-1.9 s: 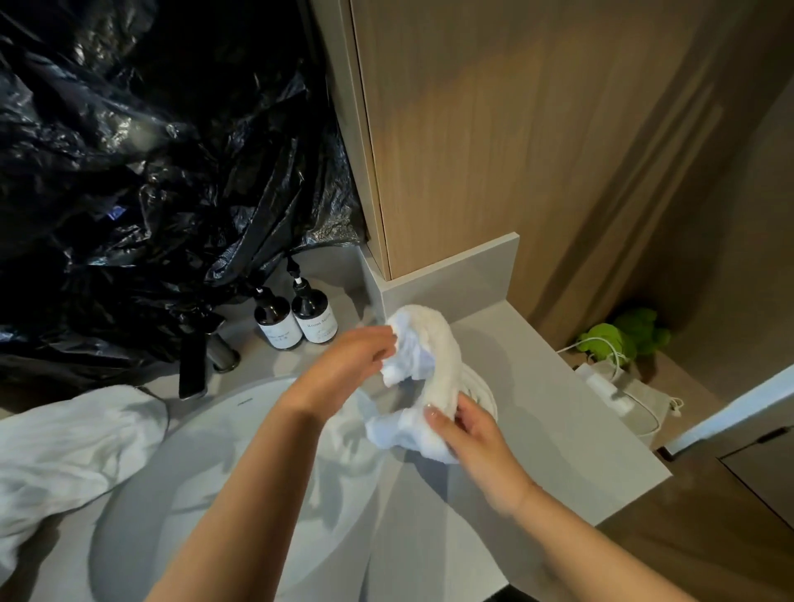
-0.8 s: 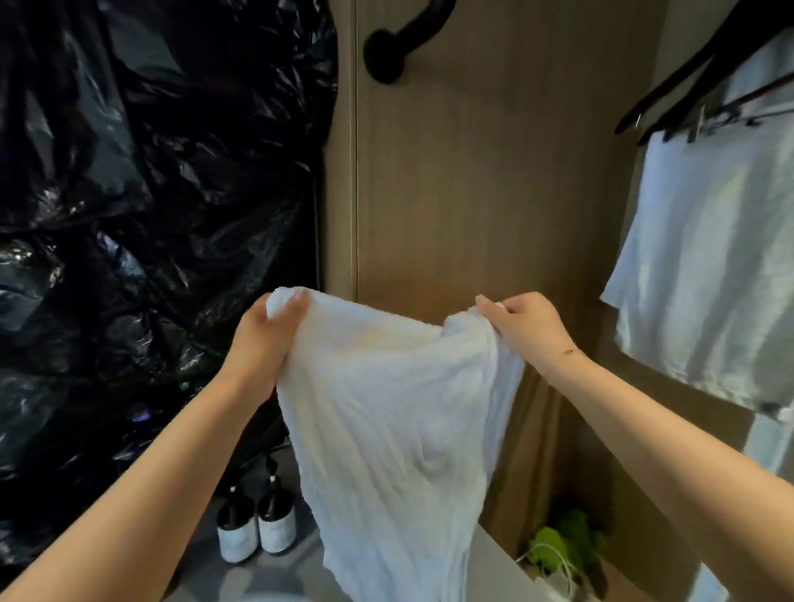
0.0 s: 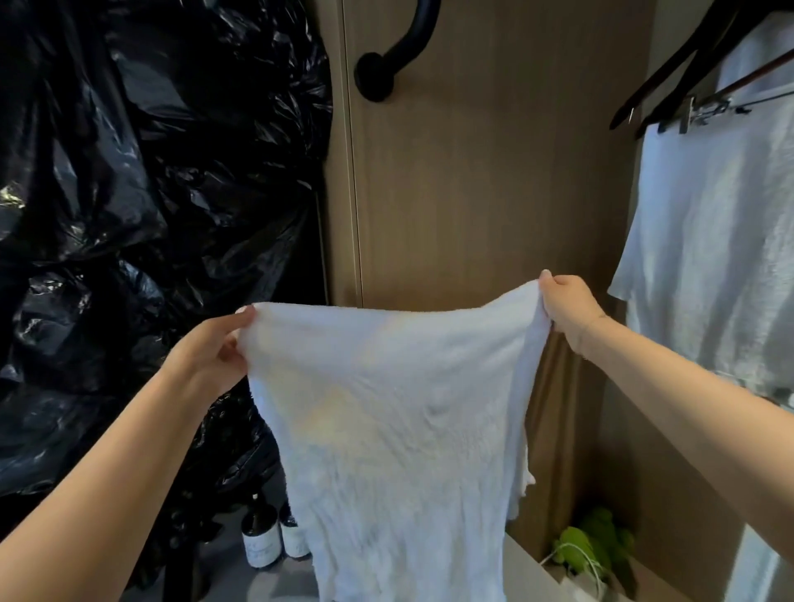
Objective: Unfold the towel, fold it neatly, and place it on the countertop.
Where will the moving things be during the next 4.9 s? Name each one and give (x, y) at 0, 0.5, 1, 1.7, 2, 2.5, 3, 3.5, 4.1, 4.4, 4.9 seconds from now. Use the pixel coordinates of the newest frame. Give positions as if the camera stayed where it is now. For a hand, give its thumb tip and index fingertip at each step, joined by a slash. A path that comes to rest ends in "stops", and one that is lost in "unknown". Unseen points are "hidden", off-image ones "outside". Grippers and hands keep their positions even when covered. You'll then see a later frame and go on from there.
white towel with faint yellow stains: (399, 441) (395, 419) (402, 425) outside outside outside outside outside outside outside (453, 601)
left hand: (259, 315)/(263, 312) (269, 321)/(263, 308) (266, 311)/(252, 316) outside/(336, 590) outside outside (412, 580)/outside outside/(501, 596) outside/(461, 583) (431, 586)/(417, 559) (441, 567)/(423, 562)
right hand: (542, 271)/(531, 287) (530, 306)/(529, 310) (519, 282)/(512, 288) (616, 497)/(608, 502) (581, 528)/(581, 551) outside/(505, 577) (530, 591)/(516, 591) outside/(561, 591) outside (498, 568)/(502, 549) (472, 565)/(464, 537)

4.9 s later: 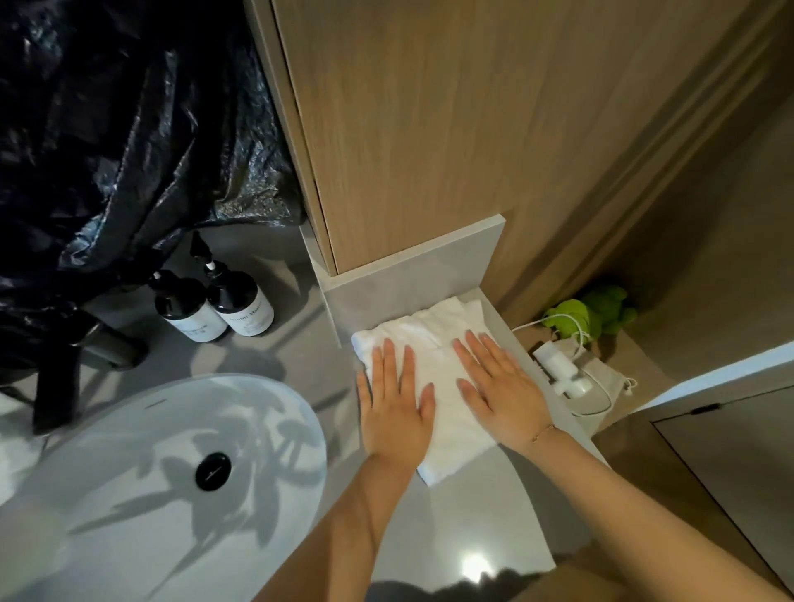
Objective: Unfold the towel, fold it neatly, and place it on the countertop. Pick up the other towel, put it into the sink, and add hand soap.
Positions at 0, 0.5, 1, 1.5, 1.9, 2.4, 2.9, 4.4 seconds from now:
white towel with faint yellow stains: (432, 385) (464, 365) stops
white towel with a label: (15, 444) (15, 444) (15, 444) outside outside outside outside outside
left hand: (423, 377)/(402, 356) (285, 433)/(274, 388) outside outside outside outside outside outside
right hand: (462, 379)/(459, 340) (331, 429)/(334, 382) (65, 527)/(55, 477) (99, 503)/(98, 468) (189, 508)/(198, 465) (166, 489)/(178, 456) (20, 302)/(22, 334) outside

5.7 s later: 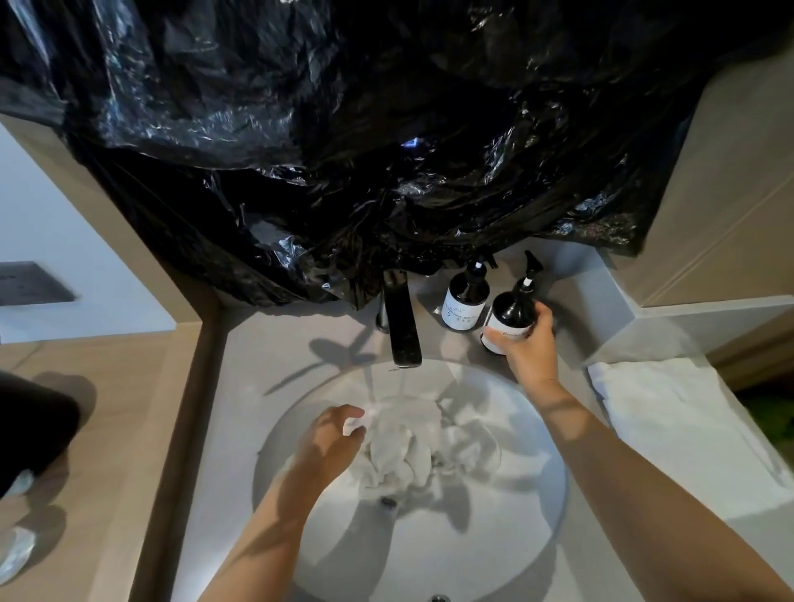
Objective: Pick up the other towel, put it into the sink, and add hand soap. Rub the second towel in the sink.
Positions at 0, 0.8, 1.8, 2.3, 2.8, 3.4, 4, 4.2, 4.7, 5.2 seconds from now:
white towel with a label: (412, 447) (404, 451) (404, 451) (404, 451) (404, 451) (404, 451) (407, 464) (404, 463) (401, 440) (410, 473)
dark pump soap bottle with white label: (510, 319) (473, 503) (480, 508) (473, 491) (501, 362) (509, 309) stops
left hand: (357, 426)/(361, 411) (377, 432)/(406, 405) (385, 426)/(412, 415) (389, 424)/(395, 402) (374, 419)/(383, 398) (366, 437)/(378, 422) (397, 440)/(373, 433) (396, 450)/(375, 459) (375, 444)/(361, 437) (400, 456)/(387, 427)
right hand: (484, 333)/(521, 303) (446, 522)/(450, 466) (454, 520)/(455, 481) (451, 508)/(461, 454) (482, 374)/(508, 345) (485, 332)/(525, 310) (403, 415)/(425, 412) (418, 421)/(422, 430) (438, 421)/(445, 422) (414, 470)/(418, 432)

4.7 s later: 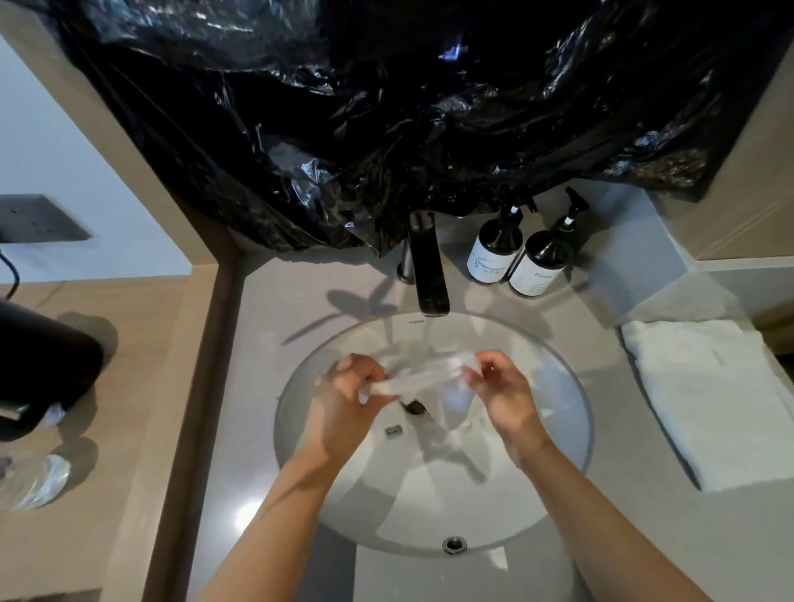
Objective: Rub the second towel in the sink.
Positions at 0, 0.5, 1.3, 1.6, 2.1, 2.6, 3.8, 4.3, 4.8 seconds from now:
white towel with a label: (422, 391) (427, 423) (422, 418) (426, 421) (440, 359) (422, 394) (415, 407) (415, 404) (429, 401)
left hand: (396, 393)/(382, 386) (418, 407)/(405, 379) (439, 427)/(435, 442) (435, 395)/(436, 399) (382, 321)/(389, 324) (371, 352)/(353, 371) (383, 385)/(364, 386) (378, 400)/(360, 408) (332, 333)/(350, 348)
right hand: (461, 373)/(469, 374) (433, 421)/(437, 385) (441, 394)/(435, 412) (458, 364)/(440, 382) (524, 292)/(509, 292) (478, 355)/(496, 364) (424, 391)/(434, 415) (443, 404)/(459, 413) (506, 330)/(480, 347)

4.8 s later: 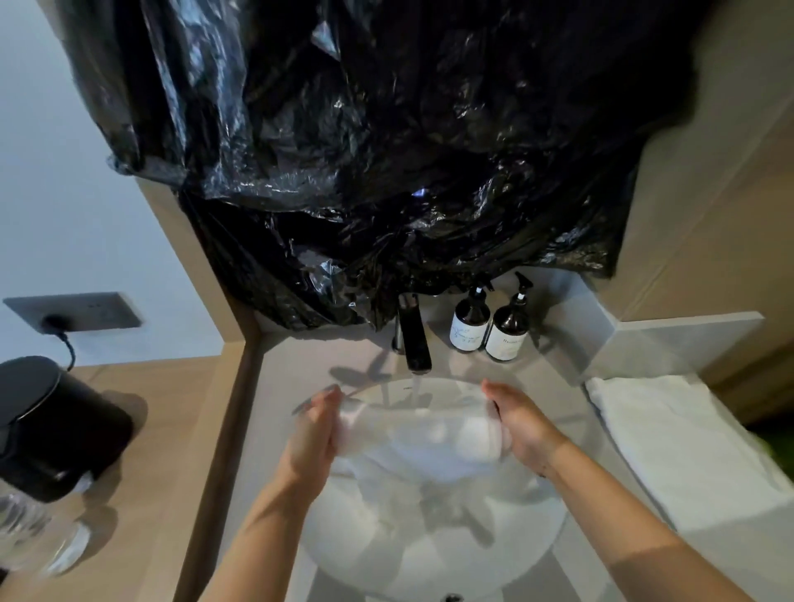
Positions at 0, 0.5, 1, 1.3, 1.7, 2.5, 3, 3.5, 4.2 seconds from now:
white towel with a label: (419, 447) (431, 461) (436, 391) (427, 401) (422, 464) (423, 479) (422, 480) (430, 429) (421, 484)
left hand: (339, 387)/(352, 400) (343, 339)/(359, 353) (302, 266)/(295, 265) (323, 335)/(315, 330) (356, 439)/(347, 436) (405, 487)/(401, 475) (420, 448)/(411, 451) (420, 408)/(401, 400) (412, 484)/(398, 452)
right hand: (479, 382)/(460, 399) (523, 420)/(518, 425) (554, 274)/(579, 251) (526, 317)/(550, 306) (489, 422)/(487, 411) (424, 475)/(424, 457) (439, 459)/(436, 450) (456, 381)/(454, 385) (429, 480)/(435, 469)

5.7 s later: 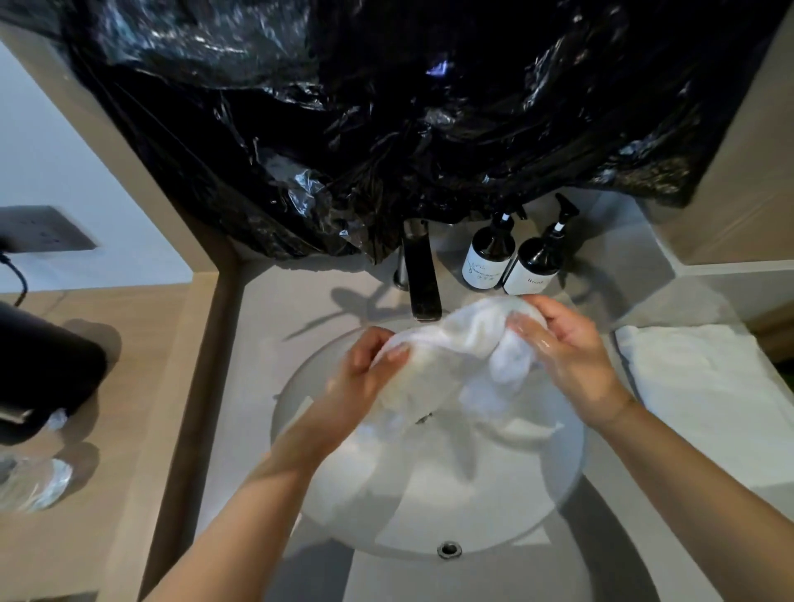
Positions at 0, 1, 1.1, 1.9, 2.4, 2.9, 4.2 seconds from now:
white towel with a label: (449, 362) (415, 426) (414, 427) (419, 406) (420, 427) (423, 408) (425, 427)
left hand: (404, 345)/(402, 354) (395, 382)/(394, 390) (388, 380)/(386, 389) (420, 404)/(395, 410) (416, 403)/(404, 401) (415, 376)/(404, 388) (405, 380)/(395, 380)
right hand: (509, 318)/(504, 309) (412, 400)/(423, 402) (408, 401)/(419, 397) (453, 386)/(443, 375) (428, 404)/(429, 389) (426, 370)/(428, 373) (421, 399)/(421, 391)

